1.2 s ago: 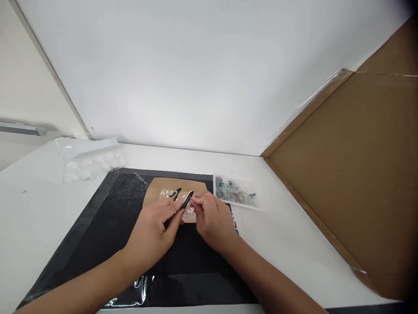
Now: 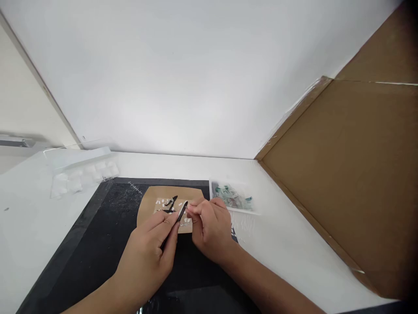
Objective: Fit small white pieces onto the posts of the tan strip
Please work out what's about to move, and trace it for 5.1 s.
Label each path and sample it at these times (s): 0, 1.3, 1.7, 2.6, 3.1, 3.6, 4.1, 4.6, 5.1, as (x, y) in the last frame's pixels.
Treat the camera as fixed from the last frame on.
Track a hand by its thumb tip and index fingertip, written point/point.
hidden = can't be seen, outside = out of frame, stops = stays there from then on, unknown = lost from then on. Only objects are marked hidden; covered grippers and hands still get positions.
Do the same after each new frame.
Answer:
black strip with white edge: (181, 213) (174, 203) (174, 203) (176, 204) (177, 205) (179, 209) (184, 213) stops
left hand: (177, 225)/(188, 217) (174, 212)/(177, 204) (174, 213)/(177, 203) (175, 214)/(178, 206) (175, 215)/(179, 206) (176, 217)/(181, 208) (182, 223)/(189, 211) (183, 224)/(189, 212) (182, 225)/(190, 216)
right hand: (193, 209)/(192, 216) (238, 182)/(237, 187) (243, 182)/(237, 190) (237, 186)/(238, 189) (223, 193)/(221, 196) (207, 208)/(205, 202) (195, 218)/(192, 214) (191, 220)/(190, 215) (194, 216)/(193, 220)

